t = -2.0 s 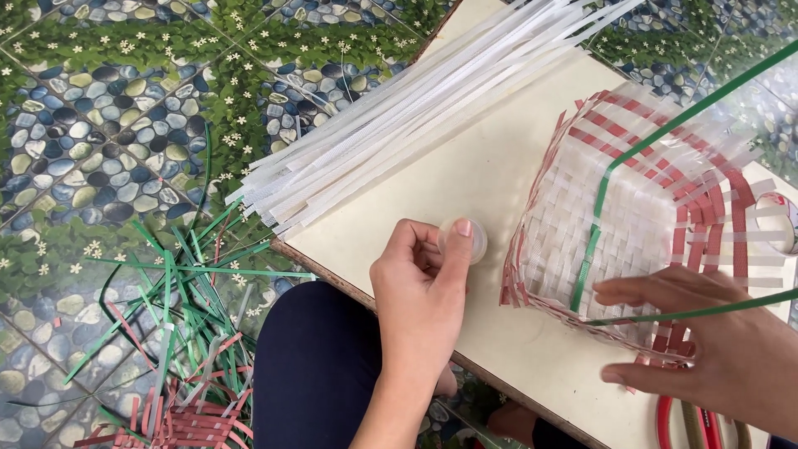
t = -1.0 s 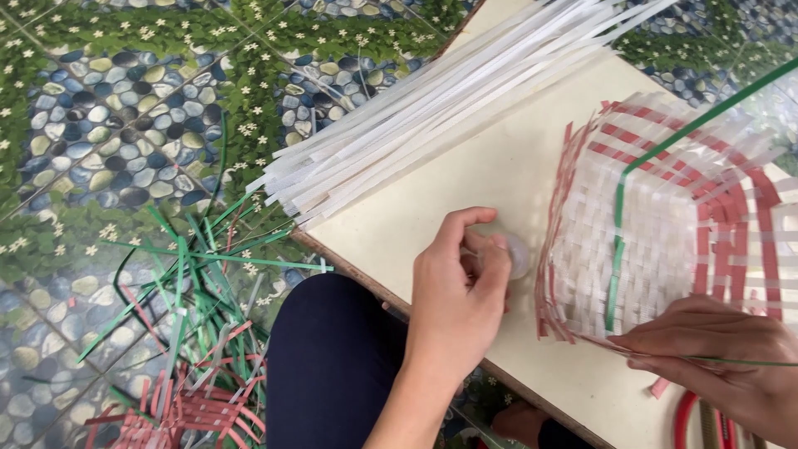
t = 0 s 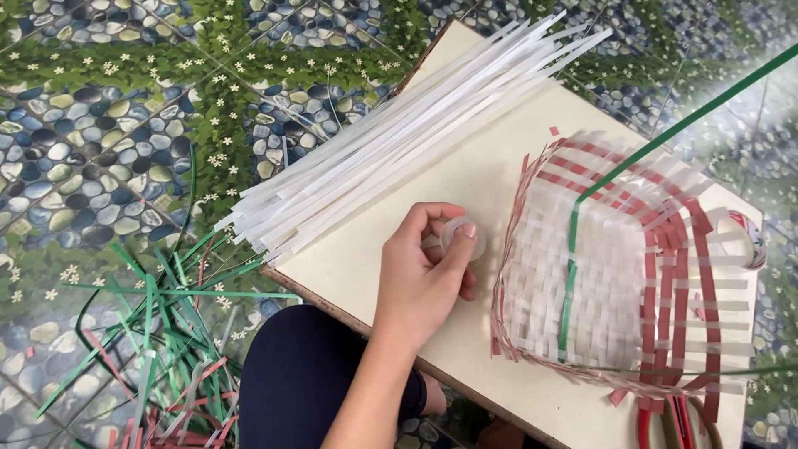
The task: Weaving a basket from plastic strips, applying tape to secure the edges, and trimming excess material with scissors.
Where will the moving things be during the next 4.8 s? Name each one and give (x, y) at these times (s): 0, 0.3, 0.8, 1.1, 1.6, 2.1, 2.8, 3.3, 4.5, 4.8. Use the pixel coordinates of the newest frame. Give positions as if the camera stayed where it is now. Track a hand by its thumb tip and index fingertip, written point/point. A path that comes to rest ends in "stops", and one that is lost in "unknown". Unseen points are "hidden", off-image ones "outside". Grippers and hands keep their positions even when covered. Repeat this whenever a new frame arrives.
red and white woven basket with green strips: (605, 268) (605, 268) (565, 250) (577, 255) (563, 256) (574, 255) (574, 266) (568, 264) (567, 246) (569, 246)
small clear tape roll: (463, 238) (466, 248) (463, 304) (515, 343) (494, 336) (455, 275) (441, 266) (435, 277) (476, 308) (482, 315)
left hand: (466, 230)/(466, 219) (464, 231)/(458, 229) (464, 291)/(460, 277) (523, 344)/(515, 323) (496, 335)/(498, 312) (443, 272)/(438, 248) (430, 262)/(442, 248) (438, 272)/(452, 271) (465, 293)/(457, 274) (473, 302)/(463, 283)

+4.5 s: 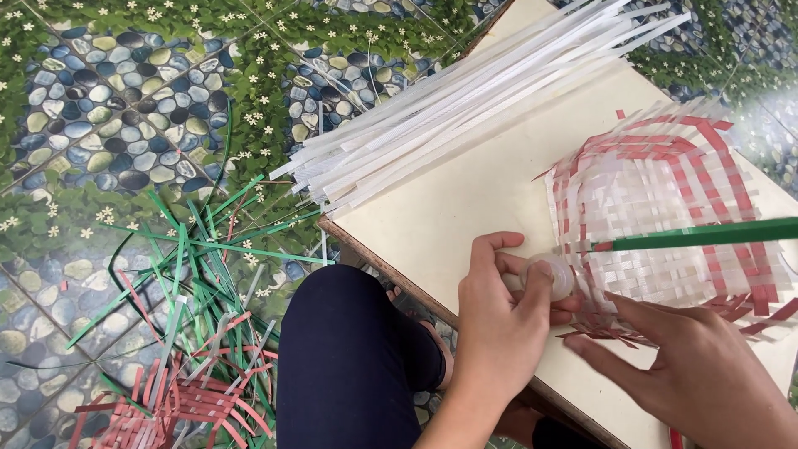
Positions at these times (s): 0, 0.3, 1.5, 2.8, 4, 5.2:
red and white woven basket with green strips: (655, 224) (655, 224) (649, 223) (637, 207) stops
small clear tape roll: (549, 278) (552, 286) (526, 233) (582, 322) (581, 357) (552, 347)
red-handled scissors: (702, 416) (702, 416) (702, 416) (702, 416) outside outside
left hand: (541, 262)/(527, 243) (547, 272)/(533, 254) (522, 220)/(516, 213) (608, 326)/(593, 306) (616, 360)/(604, 342) (584, 350)/(577, 325)
right hand: (582, 349)/(595, 325) (586, 329)/(594, 332) (624, 362)/(617, 348) (659, 350)/(657, 290) outside outside

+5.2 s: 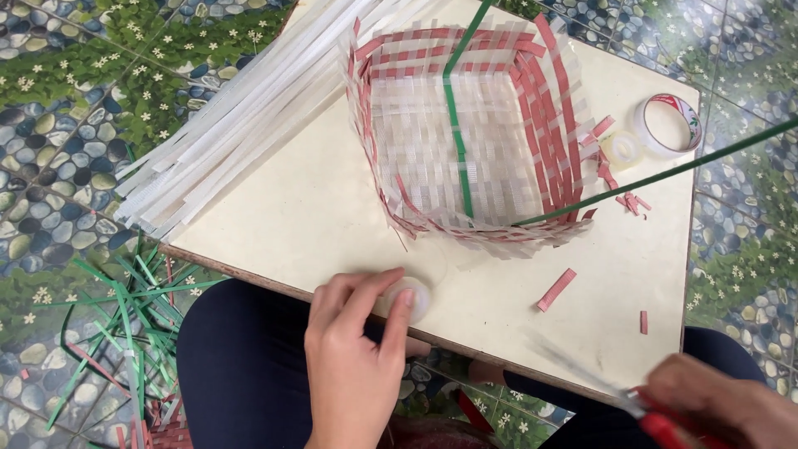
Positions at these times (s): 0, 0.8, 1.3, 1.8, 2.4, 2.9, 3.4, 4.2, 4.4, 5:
red and white woven basket with green strips: (468, 140) (468, 140) (467, 149) (468, 149) (470, 136) (473, 128) (472, 126) (470, 146) (471, 139) (472, 168)
small clear tape roll: (407, 299) (492, 322) stops
red-handled scissors: (642, 412) (619, 286) stops
left hand: (409, 296)/(401, 274) (466, 264)/(466, 265) (463, 264)/(456, 273) (463, 268)/(457, 278) (479, 239)/(448, 246) (452, 217)/(468, 245) (468, 235)/(457, 251) (365, 138)/(306, 79) (385, 129)/(340, 114) (383, 109)/(378, 121)
right hand: (646, 416)/(651, 415) (619, 281)/(652, 258) (499, 261)/(497, 244) (517, 246)/(514, 248) (500, 249)/(500, 237) (538, 267)/(520, 219) (526, 277)/(511, 234) (606, 139)/(591, 137) (562, 154)/(563, 170) (571, 117)/(555, 123)

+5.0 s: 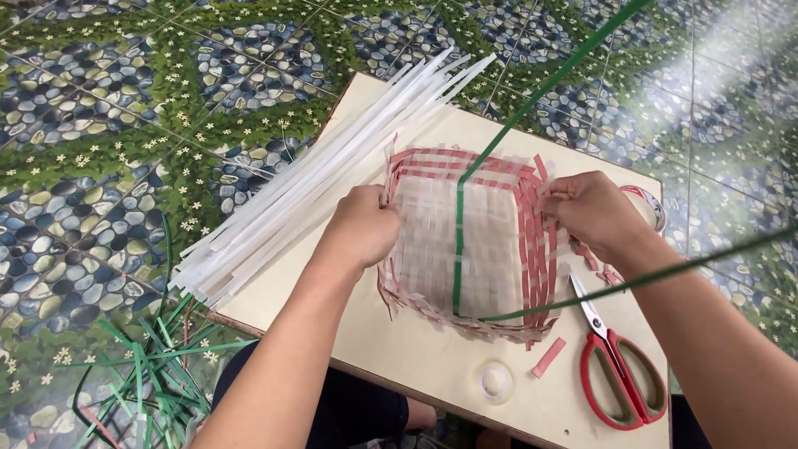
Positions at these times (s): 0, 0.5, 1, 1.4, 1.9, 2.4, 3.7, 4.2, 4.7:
red and white woven basket with green strips: (469, 243) (469, 245) (473, 256) (471, 257) (466, 256) (481, 244) (545, 224) (567, 235) (550, 237)
red-handled scissors: (606, 342) (606, 342) (606, 342) (606, 342) (606, 342) (607, 340) outside (584, 381) (587, 361)
left hand: (397, 206)/(392, 211) (388, 176)/(392, 188) (398, 173)/(391, 160) (394, 166)/(396, 159) (404, 163)/(368, 131) (411, 178)/(409, 176) (557, 300)/(546, 307) (570, 289)/(537, 295) (567, 269)/(542, 291)
right hand: (544, 207)/(533, 211) (524, 191)/(521, 189) (515, 189)/(517, 185) (510, 193)/(509, 186) (595, 185)/(593, 192) (606, 373)/(650, 378) outside (630, 385)/(571, 402) (628, 421)/(575, 381)

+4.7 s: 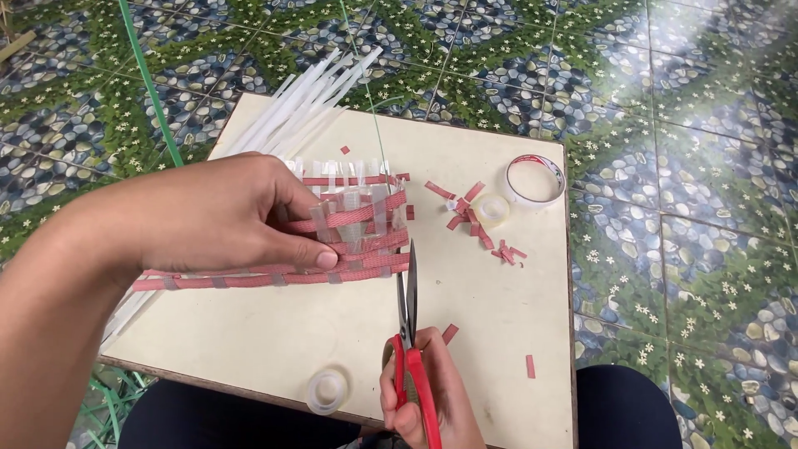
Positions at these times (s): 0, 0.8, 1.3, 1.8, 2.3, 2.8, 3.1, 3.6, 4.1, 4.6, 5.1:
red-handled scissors: (408, 347) (405, 338) (402, 337) (402, 341) (408, 337) (407, 338) (404, 347) (434, 353) (573, 330) (525, 336) (524, 323)
left hand: (333, 260)/(304, 286) (346, 265)/(275, 256) (345, 266)/(281, 257) (346, 266)/(273, 251) (346, 267)/(278, 257) (345, 262)/(277, 251) (342, 261)/(286, 267) (334, 255)/(286, 277) (323, 245)/(266, 255) (321, 279)/(284, 300) (317, 331)/(325, 332)
right hand: (398, 406)/(401, 369) (377, 363)/(400, 370) (376, 358)/(388, 368) (377, 360)/(386, 368) (382, 350)/(396, 366) (382, 350)/(393, 359) (384, 365)/(380, 370) (430, 377)/(404, 340) (596, 348)/(525, 349) (542, 345)/(483, 388) (534, 318)/(485, 384)

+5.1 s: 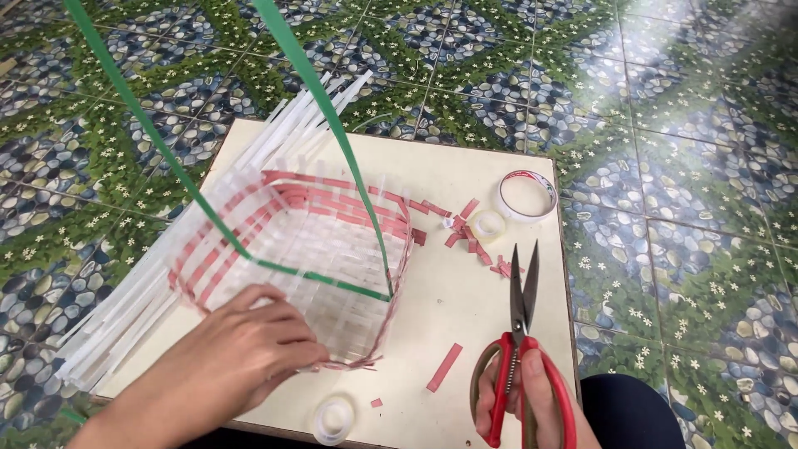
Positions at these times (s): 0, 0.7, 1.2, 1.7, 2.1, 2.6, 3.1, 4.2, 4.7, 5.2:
red and white woven basket with green strips: (299, 259) (294, 254) (307, 260) (304, 261) (310, 260) (307, 259) (298, 262) (292, 276) (288, 300) (289, 304)
red-handled scissors: (519, 343) (462, 331) (447, 282) (441, 270) (440, 271) (438, 275) (436, 269) (469, 318) (445, 274) (448, 269)
left hand: (311, 363)/(319, 364) (344, 361)/(321, 367) (343, 369)/(330, 372) (335, 367)/(320, 370) (337, 365)/(318, 372) (339, 356)/(331, 366) (322, 364)/(310, 372) (331, 400)/(288, 397) (333, 419)/(333, 414) (332, 426)/(334, 412)
right hand: (528, 339)/(483, 407) (459, 328)/(448, 371) (422, 287)/(449, 321) (418, 280)/(447, 315) (420, 276)/(446, 314) (417, 282)/(447, 319) (412, 275)/(444, 310) (449, 333)/(463, 358) (424, 285)/(451, 310) (437, 289)/(451, 307)

